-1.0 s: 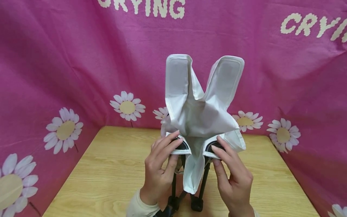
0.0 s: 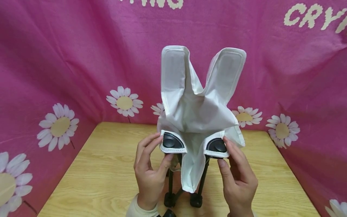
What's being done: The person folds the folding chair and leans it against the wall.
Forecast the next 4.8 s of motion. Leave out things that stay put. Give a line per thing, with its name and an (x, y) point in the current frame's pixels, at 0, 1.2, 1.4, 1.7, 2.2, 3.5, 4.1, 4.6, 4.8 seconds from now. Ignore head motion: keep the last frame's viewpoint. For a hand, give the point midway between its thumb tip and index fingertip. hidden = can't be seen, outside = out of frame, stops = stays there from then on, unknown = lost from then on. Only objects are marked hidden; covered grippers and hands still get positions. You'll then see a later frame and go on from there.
left hand: (171, 143) (169, 159) (171, 163) (172, 170) (173, 177) (177, 193) (174, 195) stops
right hand: (224, 150) (215, 167) (213, 169) (211, 172) (206, 179) (199, 188) (198, 192) (200, 195) (200, 196)

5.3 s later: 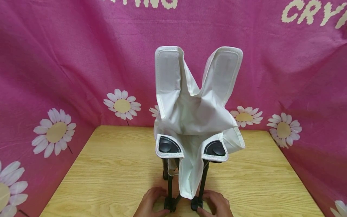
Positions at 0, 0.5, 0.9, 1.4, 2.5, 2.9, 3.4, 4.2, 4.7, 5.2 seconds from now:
white folding chair with black legs: (192, 130) (192, 130) (192, 130) (193, 129) (193, 128) (193, 127) (192, 125) (192, 123) stops
left hand: (172, 198) (172, 199) (173, 199) (173, 198) (173, 197) (174, 196) (174, 194) (174, 191) (174, 190) (175, 188)
right hand: (199, 198) (199, 199) (198, 199) (198, 198) (198, 195) (198, 194) (198, 193) (198, 190) (198, 189) (198, 187)

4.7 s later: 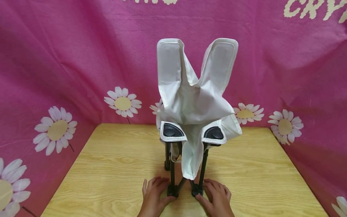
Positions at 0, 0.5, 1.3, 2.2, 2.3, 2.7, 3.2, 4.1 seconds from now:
white folding chair with black legs: (193, 120) (193, 118) (192, 116) (192, 114) stops
left hand: (176, 187) (176, 185) (176, 181) (176, 178) stops
right hand: (199, 187) (199, 184) (199, 181) (199, 178) stops

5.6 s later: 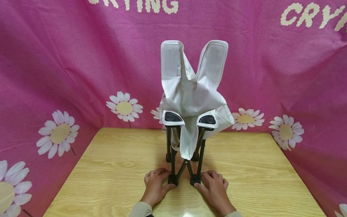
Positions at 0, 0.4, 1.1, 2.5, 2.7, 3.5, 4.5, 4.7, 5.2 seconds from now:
white folding chair with black legs: (190, 113) (190, 113) (190, 112) (189, 110) (189, 109) (188, 108) (189, 105) stops
left hand: (176, 176) (176, 176) (176, 174) (176, 170) (176, 170) (176, 167) (176, 163) stops
right hand: (198, 176) (198, 176) (198, 175) (197, 170) (197, 170) (197, 167) (196, 164) stops

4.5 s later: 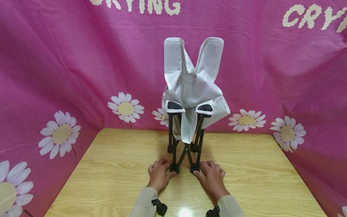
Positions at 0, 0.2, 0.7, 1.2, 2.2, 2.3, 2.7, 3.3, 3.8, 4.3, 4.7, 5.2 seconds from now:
left hand: (177, 164) (177, 164) (177, 163) (177, 163) (177, 162) (177, 162) (177, 160) (177, 159) (177, 158) (178, 156) stops
right hand: (197, 165) (197, 164) (198, 163) (197, 163) (198, 162) (198, 162) (197, 161) (197, 160) (197, 158) (197, 157) stops

